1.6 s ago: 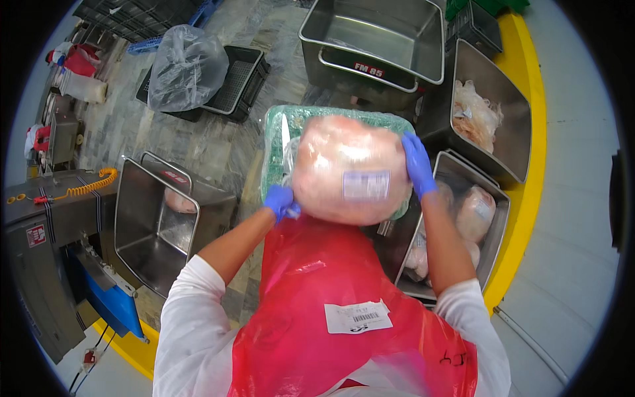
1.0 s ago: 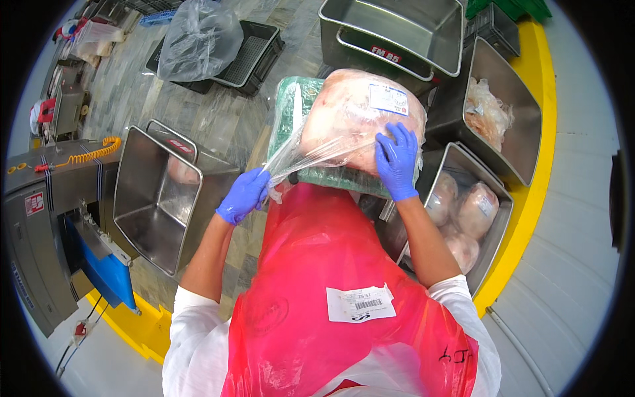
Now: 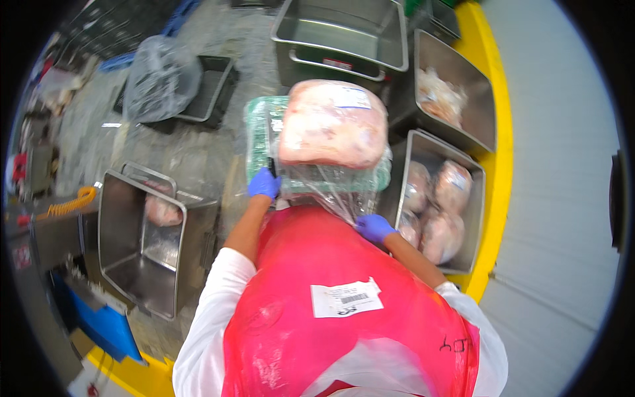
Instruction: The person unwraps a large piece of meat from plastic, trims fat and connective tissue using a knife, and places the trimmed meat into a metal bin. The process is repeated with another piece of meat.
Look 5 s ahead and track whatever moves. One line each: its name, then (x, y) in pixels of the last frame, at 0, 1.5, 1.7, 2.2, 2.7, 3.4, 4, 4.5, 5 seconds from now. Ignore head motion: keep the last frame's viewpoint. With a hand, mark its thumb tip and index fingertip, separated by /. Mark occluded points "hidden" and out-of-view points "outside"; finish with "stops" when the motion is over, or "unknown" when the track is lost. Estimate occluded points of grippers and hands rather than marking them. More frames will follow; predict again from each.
large piece of raw meat: (333, 125) (333, 125) (333, 125) (333, 125) (334, 131) (310, 180) (291, 203) (288, 203) (278, 229)
clear plastic meat wrap: (332, 164) (334, 158) (341, 163) (330, 144) (323, 151) (309, 188) (300, 203) (299, 205) (290, 222)
black-handled knife: (271, 151) (104, 308) (105, 306) (108, 314) stops
green crate covered in plastic: (313, 148) (313, 148) (313, 148) (313, 148) (311, 160) (290, 195) (278, 235) stops
left hand: (280, 177)/(267, 177) (114, 312)/(124, 314) (116, 307)/(121, 317) (229, 207)/(213, 198) (254, 156)/(244, 161) (231, 190)/(225, 196) (244, 222)/(259, 214) (248, 214)/(263, 208) (238, 239)/(250, 231)
right hand: (356, 227)/(359, 226) (349, 215)/(351, 215) (353, 228)/(355, 226) (383, 180)/(396, 178) (380, 165)/(383, 171) (357, 221)/(358, 227) (357, 178)/(353, 172) (346, 151)/(332, 155) (343, 182)/(327, 184)

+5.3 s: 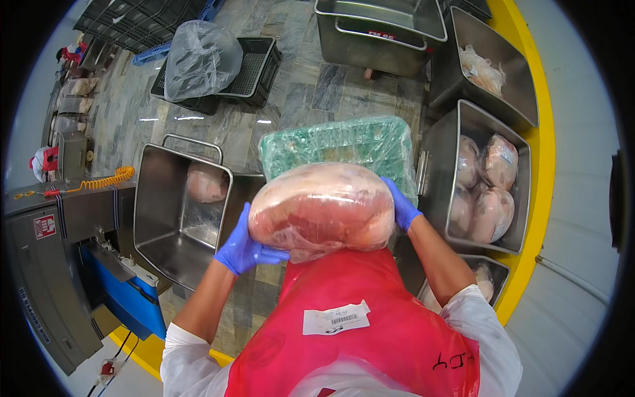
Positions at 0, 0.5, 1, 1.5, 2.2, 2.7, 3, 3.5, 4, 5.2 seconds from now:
large piece of raw meat: (321, 208) (332, 155) (339, 155) (344, 154) (336, 155) (344, 148) (338, 150) stops
clear plastic meat wrap: (319, 217) (328, 168) (337, 162) (312, 174) (311, 174) (322, 136) (315, 146) (326, 161) (320, 165) (325, 173)
left hand: (250, 202)/(283, 214) (295, 127)/(269, 125) (319, 155)/(305, 141) (245, 196)/(249, 191) (274, 215)/(267, 207) (291, 129)/(290, 125) (258, 144)/(264, 141) (272, 156)/(290, 153) (295, 208)/(298, 212) (289, 196)/(293, 198)
right hand: (382, 175)/(364, 184) (370, 116)/(368, 118) (363, 177)/(374, 142) (357, 191)/(353, 171) (338, 163)/(335, 152) (299, 178)/(282, 163) (350, 218)/(345, 211) (382, 222)/(384, 218) (363, 175)/(363, 170) (323, 103)/(331, 101)

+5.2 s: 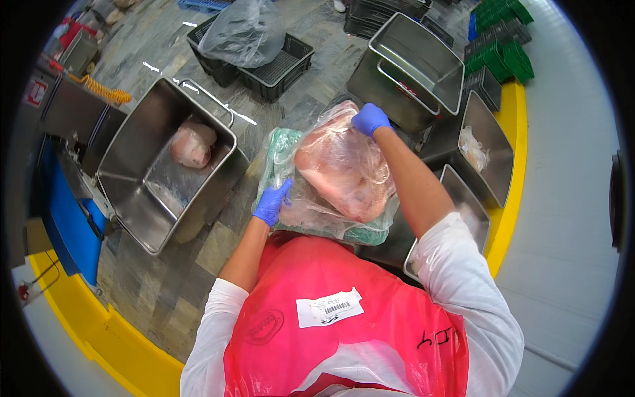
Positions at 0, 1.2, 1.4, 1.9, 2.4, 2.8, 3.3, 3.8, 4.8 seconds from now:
large piece of raw meat: (345, 163) (344, 166) (343, 165) (305, 202) (353, 193) (353, 185) (368, 182) (376, 180) (376, 180)
clear plastic meat wrap: (325, 177) (339, 168) (340, 167) (302, 196) (334, 190) (272, 188) (300, 193) (336, 199) (336, 200)
left hand: (290, 181)/(291, 185) (299, 142)/(311, 139) (307, 147)/(310, 134) (249, 159)/(258, 160) (320, 145)/(322, 146) (179, 169)/(186, 168) (225, 168)/(232, 171) (341, 206)/(340, 179) (335, 183)/(344, 190)
right hand: (354, 118)/(360, 120) (395, 169)/(393, 164) (397, 166)/(389, 161) (359, 211)/(336, 207) (377, 186)/(385, 178) (390, 179)/(397, 169) (402, 191)/(406, 181) (319, 203)/(316, 182) (330, 205)/(337, 194)

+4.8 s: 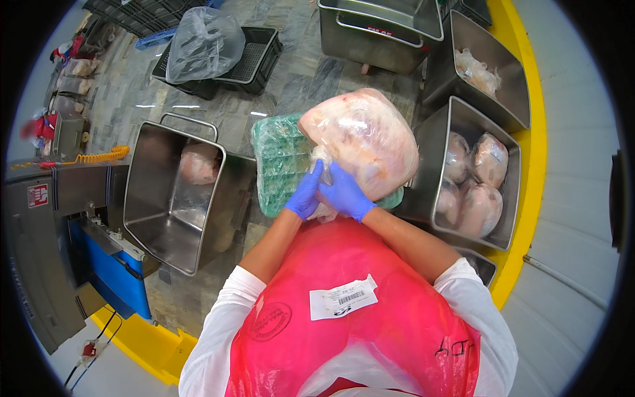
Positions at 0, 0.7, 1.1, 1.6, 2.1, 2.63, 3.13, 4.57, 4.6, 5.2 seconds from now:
large piece of raw meat: (361, 142) (363, 149) (349, 157) (253, 195) (327, 165) (343, 172) stops
clear plastic meat wrap: (326, 177) (350, 174) (346, 169) (243, 203) (296, 177) (254, 189) (271, 178) (293, 188) (293, 187) (301, 172)
left hand: (318, 161)/(334, 163) (324, 155)/(339, 151) (312, 162)/(324, 156) (211, 199)/(220, 195) (247, 157)/(258, 156) (151, 193)/(158, 185) (184, 204)/(185, 196) (211, 186)/(213, 187) (202, 188)/(204, 189) (265, 184)/(275, 179)
right hand: (320, 185)/(326, 170) (399, 108)/(386, 121) (388, 126)/(387, 126) (288, 169)/(287, 167) (362, 151)/(357, 142) (367, 197)/(378, 162) (365, 73)/(365, 72) (394, 215)/(394, 210) (401, 224)/(400, 221) (291, 198)/(288, 172)

